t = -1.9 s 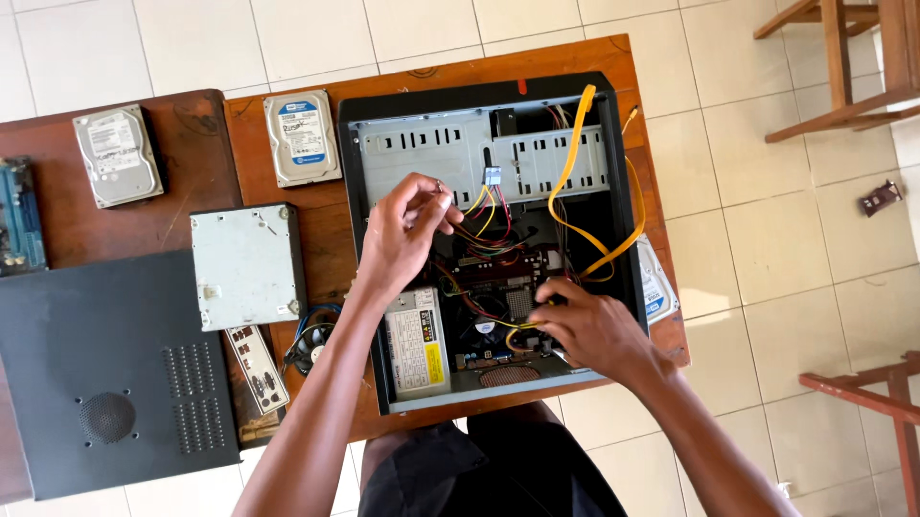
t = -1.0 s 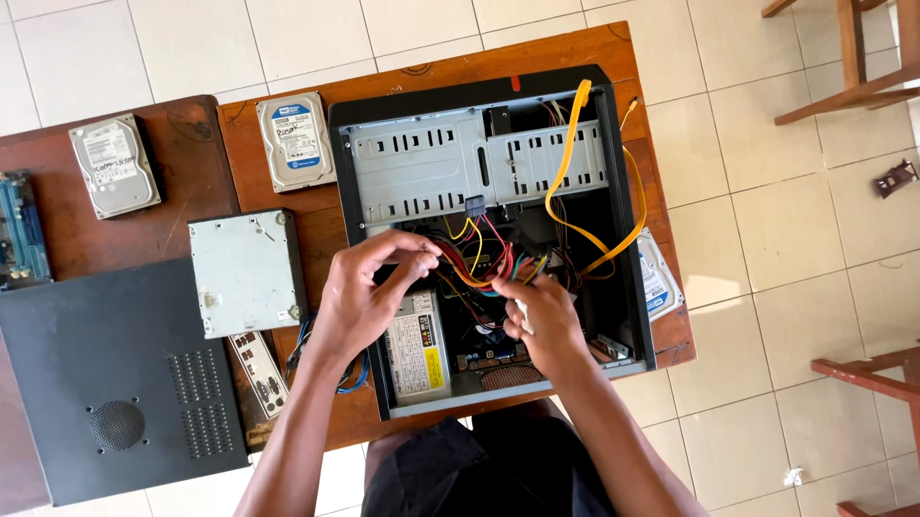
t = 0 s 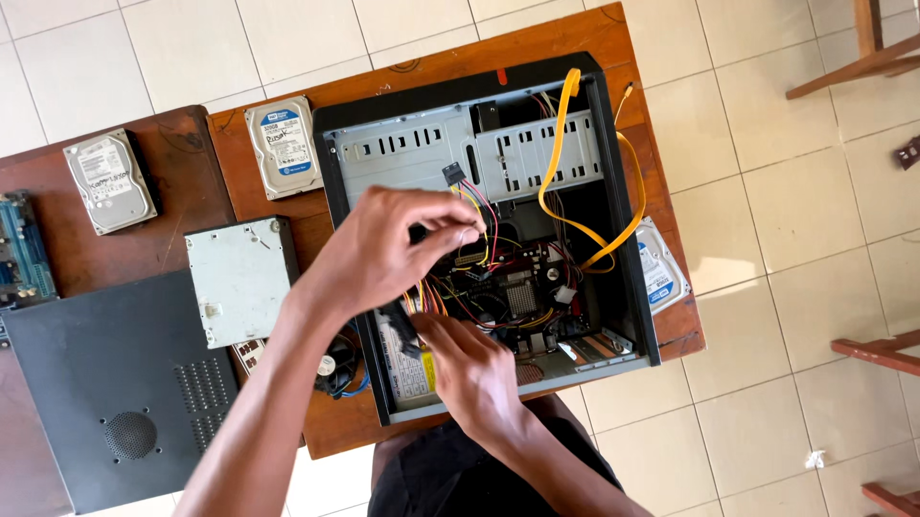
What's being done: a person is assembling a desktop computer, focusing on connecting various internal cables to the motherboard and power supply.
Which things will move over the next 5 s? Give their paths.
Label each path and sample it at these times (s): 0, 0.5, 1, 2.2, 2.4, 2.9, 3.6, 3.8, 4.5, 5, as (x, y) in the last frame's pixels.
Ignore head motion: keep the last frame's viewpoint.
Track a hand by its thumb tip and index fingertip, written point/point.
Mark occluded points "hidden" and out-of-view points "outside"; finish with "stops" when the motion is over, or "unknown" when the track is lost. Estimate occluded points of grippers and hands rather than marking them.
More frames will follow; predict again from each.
bundle of multicolored power cables: (421, 304) (380, 291) (410, 307) hidden hidden (405, 262) stops
thin black and red wire: hidden hidden hidden hidden hidden (499, 310) (542, 312) (551, 304) (561, 296) (580, 326)
small white tissue wad: hidden hidden hidden hidden hidden (546, 344) (578, 325) (584, 319) (604, 315) (609, 339)
left hand: (473, 235)/(480, 225) (468, 214)/(483, 220) (510, 214)/(525, 217) (497, 213)/(513, 214) (484, 226)/(496, 221) (492, 337)/(507, 328) (403, 370)/(425, 356) (401, 368)/(424, 356) (408, 355)/(424, 346) (409, 355)/(428, 346)
right hand: (432, 334)/(414, 321) (406, 286)/(397, 288) (395, 329)/(391, 326) (412, 288)/(393, 247) (435, 298)/(419, 286) (510, 312)/(492, 319) (541, 328)/(541, 316) (554, 318)/(553, 308) (577, 314)/(579, 309) (592, 337)/(597, 336)

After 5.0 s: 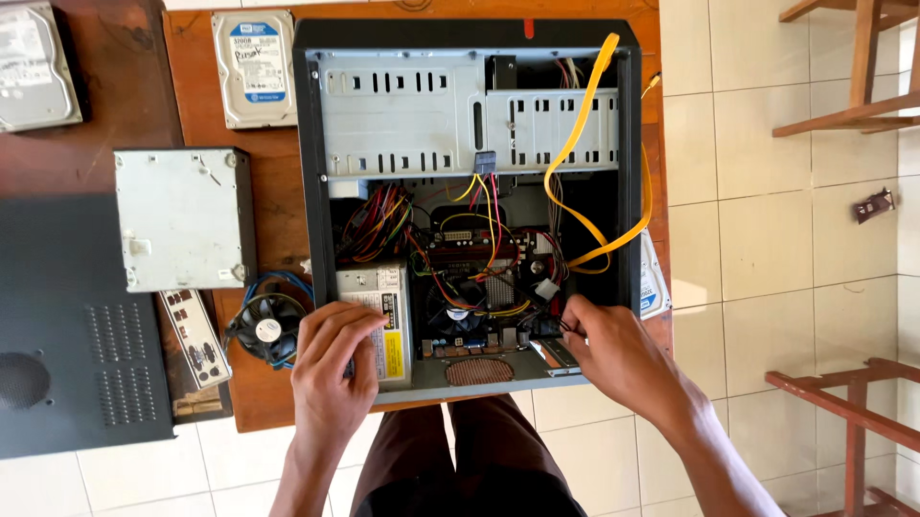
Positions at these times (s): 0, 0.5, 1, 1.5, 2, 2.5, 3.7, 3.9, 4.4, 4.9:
thin black and red wire: (558, 322) (521, 312) (506, 319) (494, 327) (488, 323) (506, 297) (491, 288) (499, 285) (501, 298) (531, 293)
small white tissue wad: (586, 340) (565, 321) (528, 325) (515, 328) (503, 325) (531, 299) (527, 294) (533, 292) (537, 302) (560, 324)
right hand: (568, 335)/(574, 336) (529, 316)/(532, 316) (506, 331)/(514, 331) (496, 342)/(509, 338) (486, 342)/(501, 337) (508, 310)/(512, 308) (489, 301)/(494, 297) (497, 295)/(501, 291) (502, 306)/(511, 307) (538, 306)/(539, 298)

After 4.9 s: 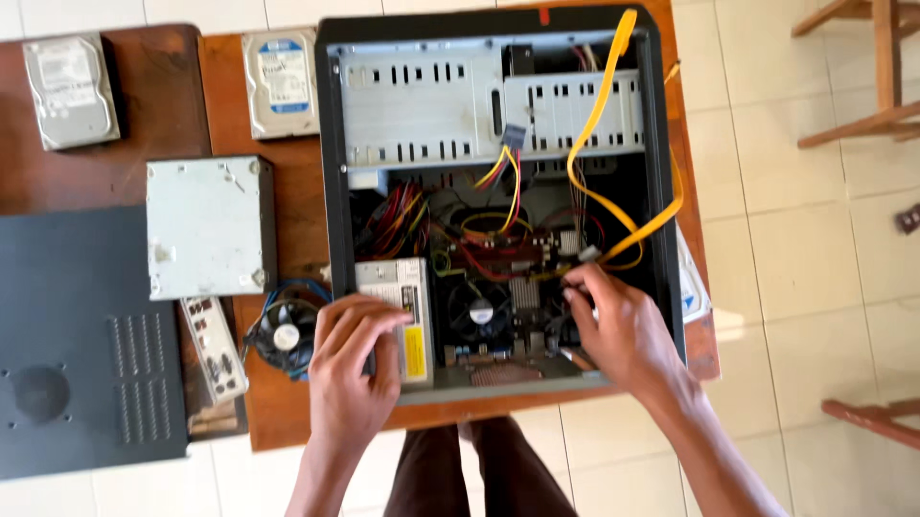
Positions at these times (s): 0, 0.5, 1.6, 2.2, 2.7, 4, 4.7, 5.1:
thin black and red wire: (561, 281) (571, 287) (560, 289) (561, 283) (567, 282) (549, 223) (546, 206) (548, 205)
small white tissue wad: (594, 313) (611, 320) (595, 319) (594, 314) (601, 308) (595, 250) (601, 226) (597, 221)
left hand: (382, 326)/(410, 321) (401, 322)/(423, 318) (402, 333)/(421, 320) (394, 321)/(419, 320) (387, 327)/(416, 313) (445, 224)/(454, 212) (431, 237)/(441, 238) (467, 231)/(463, 251)
right hand: (568, 295)/(570, 287) (579, 303)/(576, 285) (572, 297)/(571, 287) (572, 291)/(567, 285) (574, 291)/(575, 282) (564, 234)/(566, 230) (557, 219)/(553, 219) (564, 215)/(556, 205)

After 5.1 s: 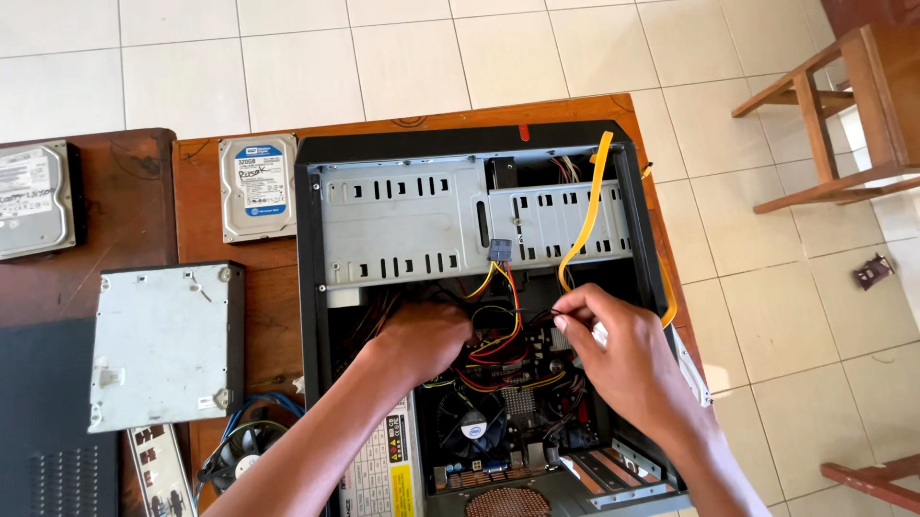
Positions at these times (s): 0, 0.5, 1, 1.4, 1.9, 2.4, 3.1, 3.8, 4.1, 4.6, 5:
thin black and red wire: (545, 314) (579, 342) (578, 333) (575, 336) (582, 341) (583, 342) (578, 345) (576, 348) stops
small white tissue wad: (599, 333) (633, 377) (634, 371) (630, 378) (634, 382) (637, 383) (632, 382) (634, 385) (634, 384) (627, 390) (627, 386)
left hand: (454, 332)/(450, 353) (453, 347)/(476, 358) (445, 357)/(473, 358) (452, 342)/(460, 350) (471, 347)/(472, 350) (471, 346)/(466, 340) (491, 342)/(475, 340) (479, 345)/(474, 352) (471, 348)/(471, 350) (435, 339)/(459, 350) (420, 338)/(442, 350)
right hand: (563, 327)/(554, 316) (596, 352)/(594, 343) (598, 344)/(598, 332) (599, 352)/(597, 340) (602, 358)/(599, 345) (604, 354)/(595, 351) (599, 356)/(592, 354) (597, 356)/(589, 353) (597, 358)/(589, 353) stops

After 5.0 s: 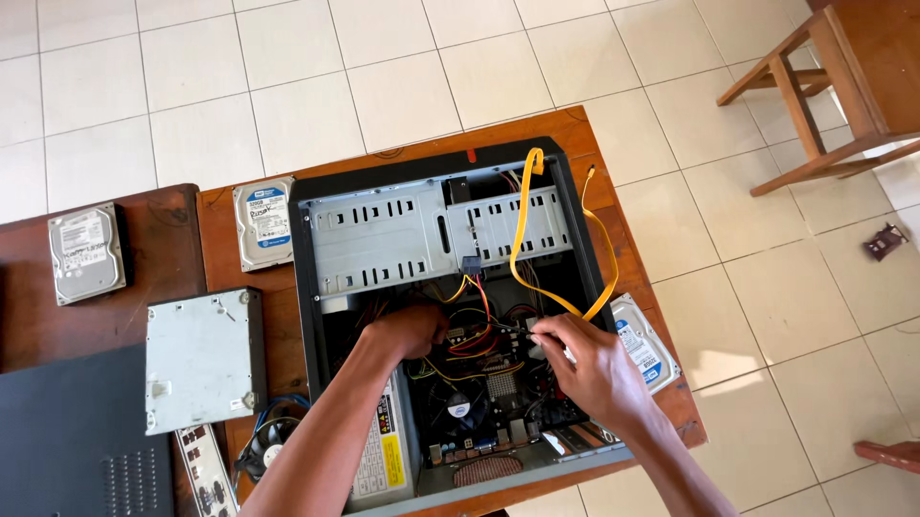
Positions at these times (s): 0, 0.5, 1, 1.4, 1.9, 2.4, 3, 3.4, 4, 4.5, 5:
SATA power lead with yellow and red wires: (470, 274) (470, 274) (470, 274) (481, 283) (467, 259) (478, 279) hidden hidden (455, 341) (434, 334) (453, 343)
thin black and red wire: (520, 332) (520, 328) (519, 324) (520, 322) (530, 316) (530, 320) (417, 335) (346, 342) hidden hidden hidden
small white tissue wad: (568, 355) (568, 351) (568, 348) (569, 347) (576, 349) (571, 350) (471, 364) (389, 345) hidden hidden hidden
left hand: (412, 338)/(432, 346) (481, 340)/(465, 339) (463, 364)/(465, 368) (518, 402)/(498, 373) (452, 373)/(445, 346) (456, 402)/(475, 370) (493, 432)/(484, 403) (489, 442)/(483, 429) (447, 360)/(455, 338) (426, 345)/(436, 331) (438, 361)/(448, 345)
right hand: (541, 339)/(535, 333) (540, 334)/(531, 333) (538, 330)/(531, 329) (539, 335)/(537, 325) (547, 331)/(542, 313) (547, 330)/(538, 319) (441, 340)/(431, 328) (355, 357)/(350, 343) (521, 373)/(511, 365) (516, 388)/(498, 373) (490, 359)/(493, 370)

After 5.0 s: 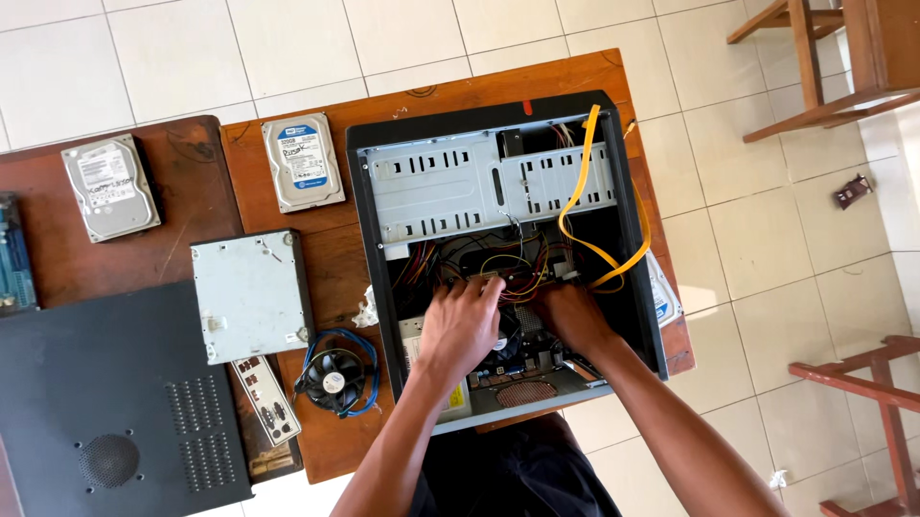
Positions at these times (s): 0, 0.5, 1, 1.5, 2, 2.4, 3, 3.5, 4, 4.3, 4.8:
SATA power lead with yellow and red wires: (503, 290) (502, 289) (501, 289) (501, 288) (491, 274) (472, 279) (417, 291) (448, 300) (454, 307) (455, 301) (467, 291)
left hand: (488, 305)/(497, 292) (486, 306)/(496, 294) (487, 307)/(496, 295) (488, 303)/(498, 292) (493, 283)/(500, 262) (474, 279)/(483, 255) (415, 312)/(414, 296) (459, 307)/(457, 294) (462, 317)/(465, 298) (469, 315)/(469, 294) (535, 350)/(545, 346)
right hand: (530, 303)/(530, 312) (539, 306)/(547, 319) (549, 314)/(551, 320) (580, 308)/(574, 314) (622, 318)/(613, 318) (647, 321)/(637, 316) (655, 318)/(644, 312) (681, 306)/(650, 301) (570, 340)/(560, 340) (573, 338)/(577, 349) (560, 343)/(565, 350)

